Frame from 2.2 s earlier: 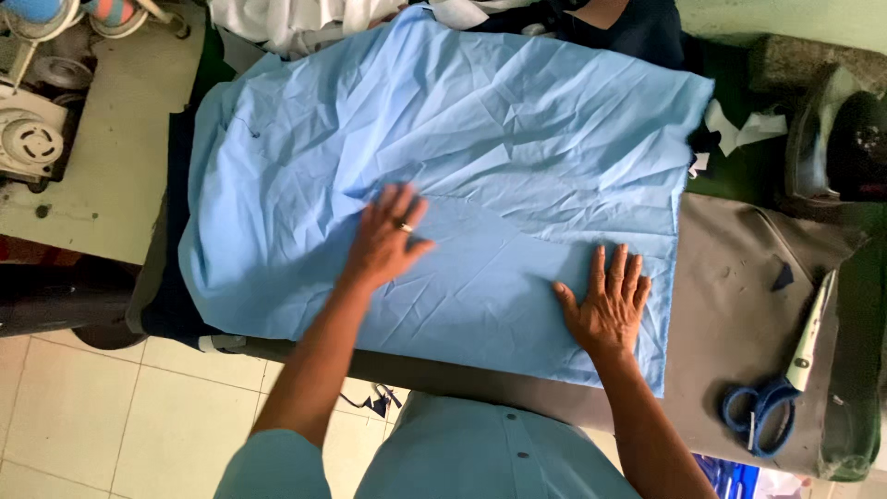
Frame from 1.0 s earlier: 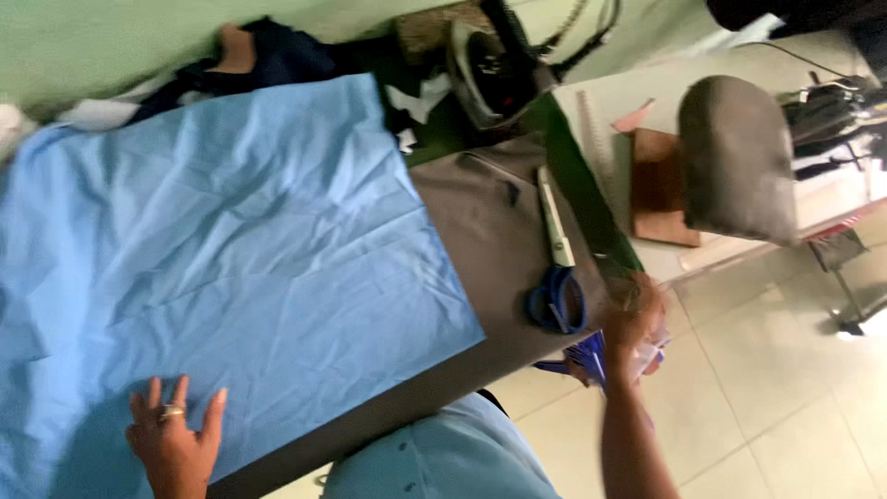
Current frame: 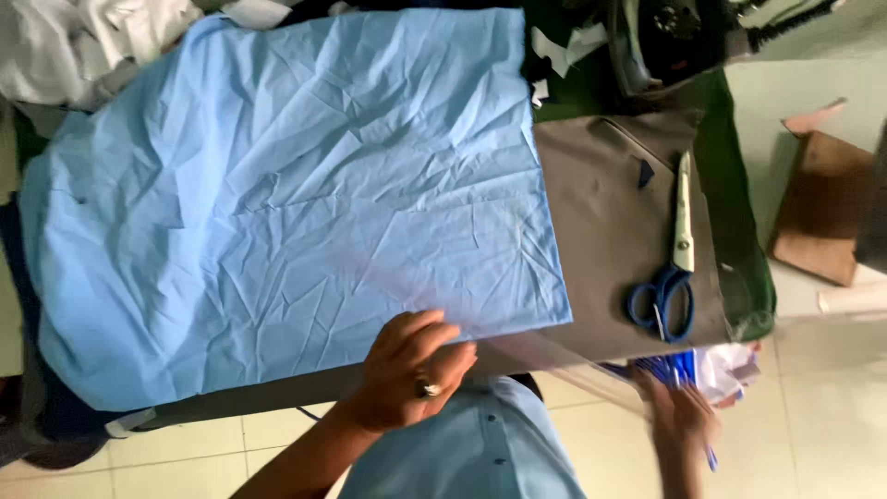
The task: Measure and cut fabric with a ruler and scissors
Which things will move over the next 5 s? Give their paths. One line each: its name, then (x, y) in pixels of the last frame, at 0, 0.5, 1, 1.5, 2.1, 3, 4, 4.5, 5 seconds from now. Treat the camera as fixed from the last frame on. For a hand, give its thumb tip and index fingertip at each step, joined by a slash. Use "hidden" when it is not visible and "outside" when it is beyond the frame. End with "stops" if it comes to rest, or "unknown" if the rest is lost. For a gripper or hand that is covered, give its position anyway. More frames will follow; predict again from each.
blue-handled scissors: (678, 263) (679, 270) (672, 392) (588, 449) (585, 418) (571, 359) (562, 312) (558, 290) (669, 332)
clear ruler with red stripe: (492, 333) (368, 322) (386, 306) (361, 310) (357, 308) (357, 308) (357, 308) (357, 308) (367, 307)
left hand: (469, 364)/(473, 348) (372, 332)/(376, 304) (401, 317)/(393, 283) (480, 328)/(473, 286) (547, 319)/(552, 327) (548, 324)/(548, 328) (545, 337)/(542, 329) (547, 337)/(542, 337) (354, 314)/(344, 295)
right hand: (646, 384)/(654, 407) (648, 312)/(677, 295) (687, 398)/(645, 405) (591, 475)/(568, 460) (582, 439)/(566, 450) (563, 382)/(568, 404) (558, 322)/(548, 347) (545, 305)/(550, 337) (668, 341)/(642, 367)

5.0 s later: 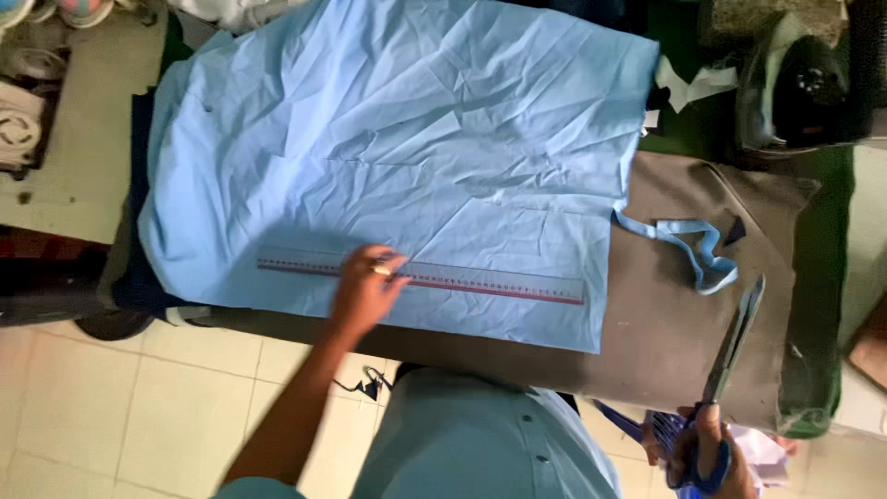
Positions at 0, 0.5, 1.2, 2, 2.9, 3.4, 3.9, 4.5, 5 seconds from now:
blue-handled scissors: (712, 395) (523, 446) (371, 450) (369, 453) (348, 424) (354, 415) (352, 415) (349, 420) (360, 467)
clear ruler with red stripe: (419, 277) (413, 281) (416, 287) (412, 285) (405, 288) (397, 287) stops
left hand: (406, 279)/(404, 258) (371, 286)/(366, 263) (320, 295)/(309, 277) (328, 284)/(317, 259) (344, 304)/(344, 303) (348, 316)/(349, 311) (339, 312)/(340, 304) (340, 308)/(344, 297) (338, 307)/(346, 297)
right hand: (710, 402)/(672, 421) (530, 464)/(494, 442) (351, 477)/(365, 466) (349, 488)/(357, 480) (319, 443)/(330, 462) (324, 435)/(343, 439) (323, 440)/(338, 436) (316, 441)/(339, 444) (337, 498)/(349, 487)

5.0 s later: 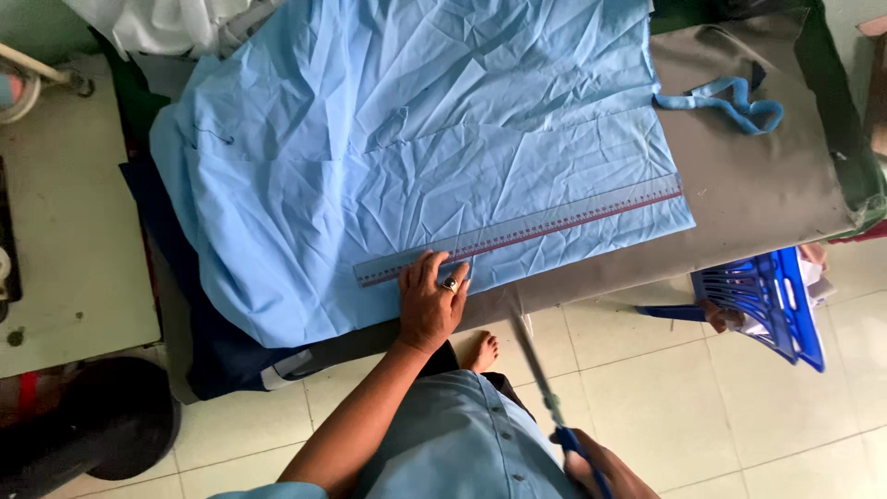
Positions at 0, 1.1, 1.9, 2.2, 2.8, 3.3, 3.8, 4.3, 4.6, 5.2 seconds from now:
blue-handled scissors: (557, 416) (587, 351) (585, 350) (551, 391) (522, 375) (519, 371) (521, 372) (518, 372) (513, 368) (504, 347)
clear ruler with red stripe: (520, 230) (520, 230) (520, 230) (520, 230) (520, 230) (525, 229) (411, 94) (394, 142) stops
left hand: (465, 277)/(466, 265) (466, 280)/(454, 255) (464, 280)/(463, 267) (463, 281)/(463, 267) (459, 280)/(458, 265) (453, 265)/(441, 240) (364, 203)/(347, 194) (471, 296)/(470, 286) (468, 288)/(470, 297) (471, 291)/(470, 297)
right hand: (566, 446)/(547, 444) (582, 370)/(570, 381) (580, 368)/(566, 377) (559, 418)/(539, 417) (520, 400)/(513, 401) (520, 398)/(509, 400) (516, 397)/(510, 404) (516, 400)/(508, 403) (510, 395)/(507, 399) (495, 364)/(506, 386)

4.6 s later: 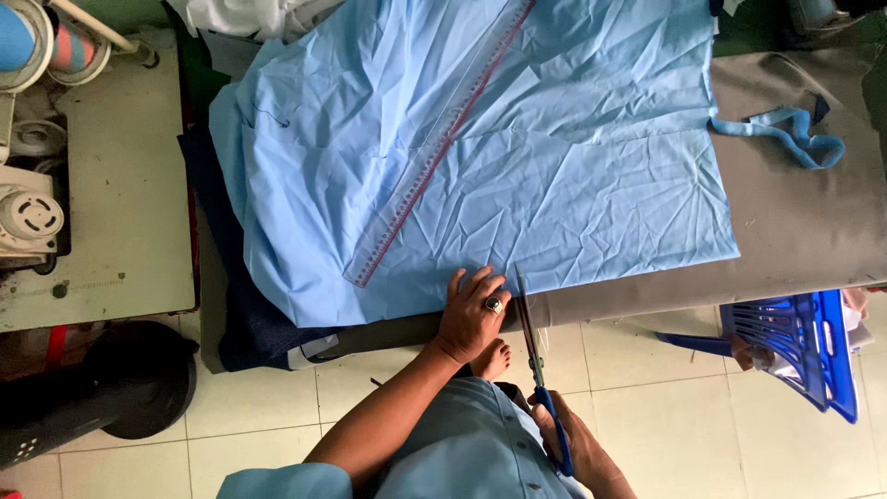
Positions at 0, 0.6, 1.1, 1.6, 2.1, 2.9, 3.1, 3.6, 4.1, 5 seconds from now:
large light blue fabric: (474, 146) (474, 146) (474, 146) (474, 146) (474, 146) (444, 127) (480, 107) stops
blue-handled scissors: (538, 377) (531, 354) (526, 319) (520, 286) (503, 240) (691, 253) (815, 196) (865, 129) (797, 108) (729, 115)
left hand: (500, 291)/(502, 301) (504, 296)/(502, 301) (499, 296)/(496, 298) (492, 293)/(489, 292) (465, 276)/(462, 276) (397, 213)/(379, 205) (559, 204)/(542, 186) (728, 184)/(674, 151) (734, 187)/(674, 145) (743, 176)/(682, 136)
right hand: (534, 404)/(527, 408) (522, 371)/(529, 395) (523, 336)/(515, 357) (522, 298)/(509, 330) (510, 253)/(506, 299) (721, 284)/(696, 275) (829, 239)/(804, 229) outside/(853, 151) (828, 138)/(795, 121) (762, 137)/(731, 127)

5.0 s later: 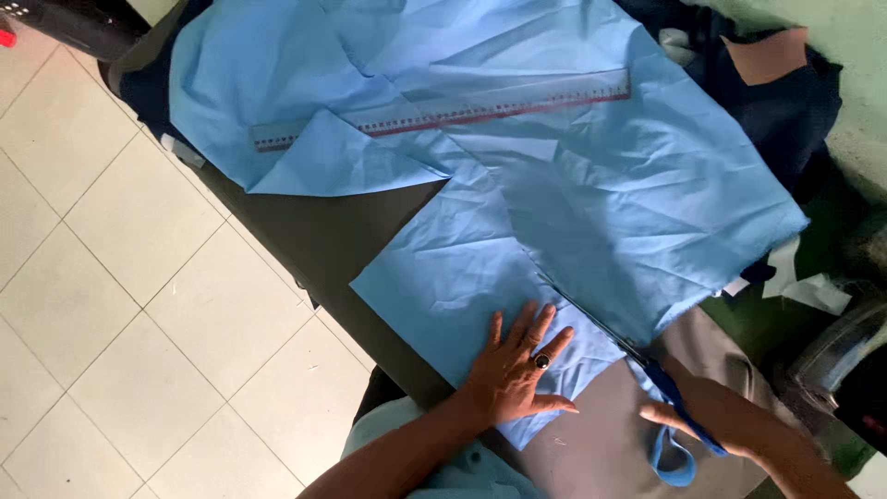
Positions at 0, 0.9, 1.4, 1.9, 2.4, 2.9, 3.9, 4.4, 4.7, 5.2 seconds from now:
blue-handled scissors: (640, 360) (584, 311) (558, 282) (534, 266) (549, 283) (655, 435) (655, 435) (655, 435) (655, 435) (646, 403)
left hand: (575, 409)/(569, 329) (503, 290)/(464, 223) (500, 288)/(462, 221) (499, 287)/(460, 221) (501, 290)/(470, 226) (503, 296)/(472, 234) (504, 305)/(472, 245) (506, 302)/(473, 240) (501, 300)/(465, 238) (405, 251)/(395, 226)
right hand: (639, 404)/(646, 372) (587, 350)/(600, 338) (560, 318)/(576, 307) (538, 296)/(554, 295) (536, 316)/(566, 297) (705, 478)/(708, 467) unknown

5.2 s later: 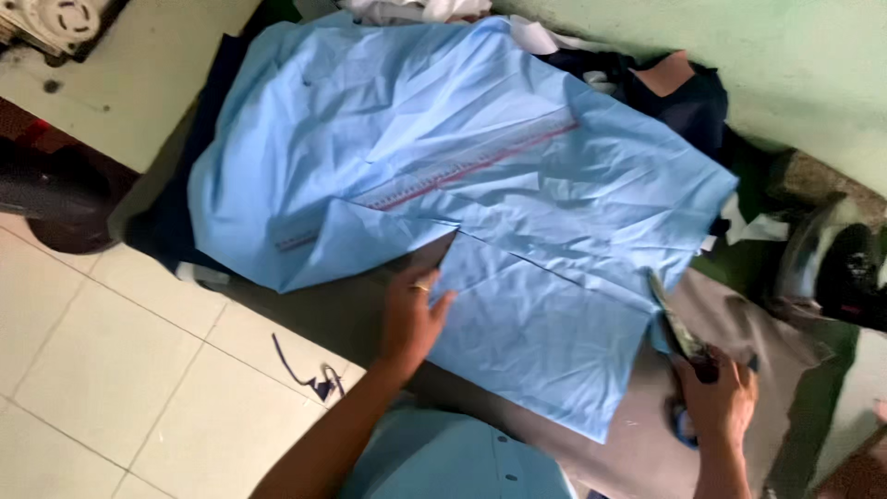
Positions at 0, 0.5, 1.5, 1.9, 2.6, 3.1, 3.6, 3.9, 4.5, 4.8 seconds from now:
large light blue fabric: (443, 166) (443, 166) (443, 166) (443, 166) (446, 182) (402, 210) (414, 224) (424, 297) (497, 296) (523, 198)
blue-handled scissors: (690, 353) (750, 430) (743, 454) stops
clear ruler with red stripe: (430, 180) (441, 182) (585, 342) outside outside outside outside outside hidden hidden
small light blue fabric rectangle: (534, 330) (534, 330) (534, 330) (534, 330) (532, 354) (789, 366) (876, 458) stops
left hand: (453, 292)/(437, 273) (381, 223)/(367, 201) (545, 423)/(540, 427) (511, 373)/(512, 370) (367, 328)/(380, 302) (253, 345)/(265, 325) (238, 355)/(252, 345) (254, 392)/(262, 384) (389, 337)/(384, 284) (329, 172)/(332, 180)
right hand: (678, 360)/(713, 347) (737, 419)/(755, 425) (556, 402)/(567, 383) outside (571, 377)/(580, 382) (800, 446)/(825, 422) (578, 328)/(601, 329) (605, 469)/(611, 470) (734, 463)/(745, 472) outside

